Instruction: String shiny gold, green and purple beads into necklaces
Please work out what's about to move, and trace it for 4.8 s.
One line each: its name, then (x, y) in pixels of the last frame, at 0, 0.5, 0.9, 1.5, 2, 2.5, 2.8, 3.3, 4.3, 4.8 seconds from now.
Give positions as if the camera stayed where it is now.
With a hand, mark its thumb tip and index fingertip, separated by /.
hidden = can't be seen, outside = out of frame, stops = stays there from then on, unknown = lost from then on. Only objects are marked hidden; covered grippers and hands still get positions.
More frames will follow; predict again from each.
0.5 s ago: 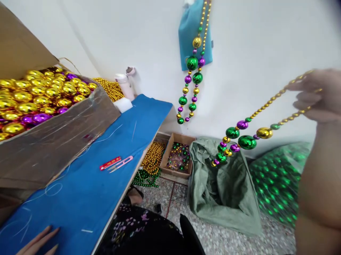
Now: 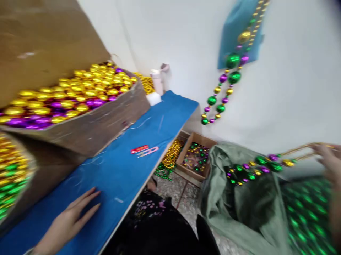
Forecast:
white thread: (96, 161) (96, 161) (96, 161) (93, 168) (51, 197) (31, 211) (29, 212) (50, 192) (46, 200) (57, 182)
left hand: (99, 208)/(103, 193) (98, 204)/(105, 201) (84, 251)/(94, 245) outside outside outside outside outside outside outside

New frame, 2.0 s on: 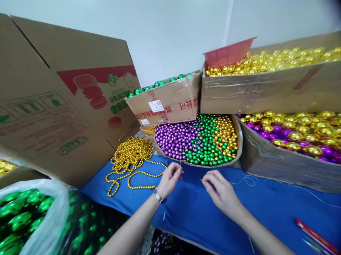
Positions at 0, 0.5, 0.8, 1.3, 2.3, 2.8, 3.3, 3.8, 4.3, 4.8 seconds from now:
long strand of small gold beads: (132, 157) (128, 158) (129, 157) (131, 153) (131, 157) (137, 155) (140, 156) (140, 156) stops
white thread: (253, 180) (251, 181) (255, 183) (260, 179) (257, 182) (271, 180) (265, 187) stops
left hand: (181, 170)/(182, 172) (197, 179)/(197, 181) (197, 178)/(201, 174) (193, 178)/(193, 182) (196, 178)/(196, 182) (216, 195)/(218, 199) (224, 199)/(224, 198) (218, 196)/(217, 201) (216, 195)/(214, 200) (213, 194)/(215, 197)
right hand: (206, 183)/(203, 184) (196, 170)/(194, 170) (195, 172)/(192, 164) (209, 157)/(206, 155) outside (224, 200)/(218, 199) (224, 200)/(216, 189) (224, 202)/(220, 202) (222, 199)/(215, 190) (216, 195)/(212, 195)

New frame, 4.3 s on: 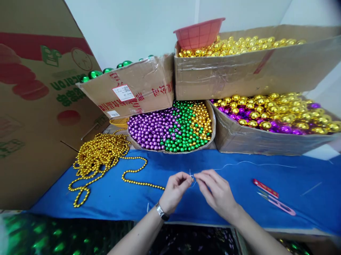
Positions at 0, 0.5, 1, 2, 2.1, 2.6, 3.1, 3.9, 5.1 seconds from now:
long strand of small gold beads: (101, 156) (100, 154) (99, 156) (99, 157) (98, 158) (110, 156) (107, 156) (107, 157) (109, 155)
left hand: (193, 178)/(193, 183) (191, 178)/(194, 180) (191, 177)/(191, 182) (180, 187)/(182, 182) (168, 188)/(169, 186) (151, 205)/(153, 204) (152, 203)/(155, 204) (146, 206)/(150, 208) (150, 194)/(153, 196)
right hand: (199, 181)/(193, 174) (194, 178)/(191, 179) (203, 161)/(202, 163) (196, 177)/(198, 180) (206, 176)/(208, 178) (229, 200)/(230, 205) (229, 203)/(231, 209) (228, 207)/(230, 209) (229, 193)/(230, 197)

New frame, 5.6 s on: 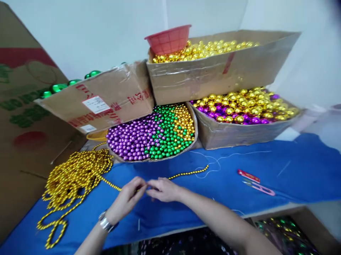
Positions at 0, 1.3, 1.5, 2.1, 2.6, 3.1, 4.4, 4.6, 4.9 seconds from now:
long strand of small gold beads: (76, 177) (65, 181) (60, 184) (58, 184) (136, 164) stops
short strand of small gold beads: (189, 173) (224, 161) (224, 161) (224, 161) (224, 161) (215, 165) (209, 167) stops
pink thread snips: (260, 188) (247, 185) (199, 178) (188, 171) (192, 178) (310, 164) (292, 224) (302, 224) (306, 233)
white thread: (221, 157) (180, 170) (168, 176) (246, 152) (246, 152) (235, 174) (241, 215) (254, 219) (255, 220)
left hand: (146, 187)/(144, 192) (122, 186)/(121, 192) (122, 188)/(121, 193) (105, 180)/(104, 181) (153, 175)/(154, 168) (211, 175)/(209, 178) (234, 208)/(231, 209) (260, 227)/(257, 222) (263, 216)/(258, 221)
right hand: (156, 187)/(154, 183) (245, 188)/(240, 181) (202, 179)/(199, 173) (189, 172)/(188, 166) (193, 178)/(190, 177) (282, 166)/(276, 166) (270, 220)/(274, 232) (276, 222)/(278, 232) (283, 230)/(285, 244)

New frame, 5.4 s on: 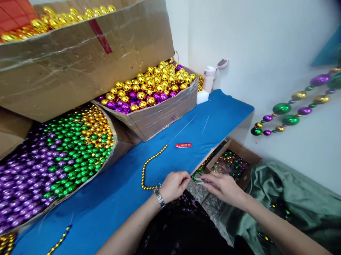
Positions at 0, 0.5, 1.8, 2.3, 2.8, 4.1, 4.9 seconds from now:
short strand of small gold beads: (146, 164) (146, 164) (143, 164) (142, 164) (141, 165) (142, 164) (157, 138)
pink thread snips: (207, 182) (204, 182) (197, 156) stops
white thread: (194, 179) (195, 180) (163, 170) (159, 172) (159, 171) (154, 175) (134, 152)
long metal needle: (205, 125) (205, 125) (174, 160) (164, 172) (164, 173) (172, 189) (114, 85)
left hand: (190, 179)/(191, 184) (193, 180)/(194, 185) (155, 173)/(158, 172) (151, 177)/(154, 174) (150, 177)/(153, 174) (145, 173)/(146, 175) (113, 180)/(118, 181)
right hand: (206, 185)/(200, 179) (202, 184)/(199, 181) (176, 163)/(170, 160) (165, 177)/(158, 176) (163, 178)/(157, 177) (155, 183)/(150, 179) (93, 109)/(108, 119)

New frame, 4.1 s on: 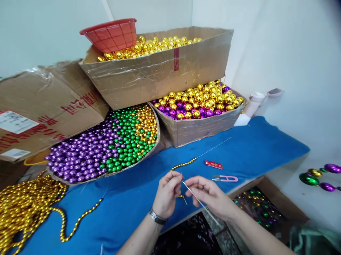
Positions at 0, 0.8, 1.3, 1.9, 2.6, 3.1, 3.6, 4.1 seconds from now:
short strand of small gold beads: (178, 166) (200, 146) stops
white thread: (182, 181) (166, 157) (155, 178) (141, 204) (123, 225) (150, 205) (172, 188) (155, 210)
long metal needle: (201, 203) (171, 95) outside (100, 176) (132, 181) (156, 160) (158, 164) (156, 173)
left hand: (183, 176)/(181, 179) (157, 172)/(159, 174) (164, 176)/(167, 178) (131, 218)/(133, 222) (119, 172)/(124, 167) unknown
right hand: (192, 190)/(185, 184) (174, 111)/(177, 121) (139, 39)/(151, 67) (138, 172)/(136, 169) (161, 188)/(154, 186) (172, 177)/(167, 173) (176, 185)/(171, 181) (179, 188)/(171, 185)

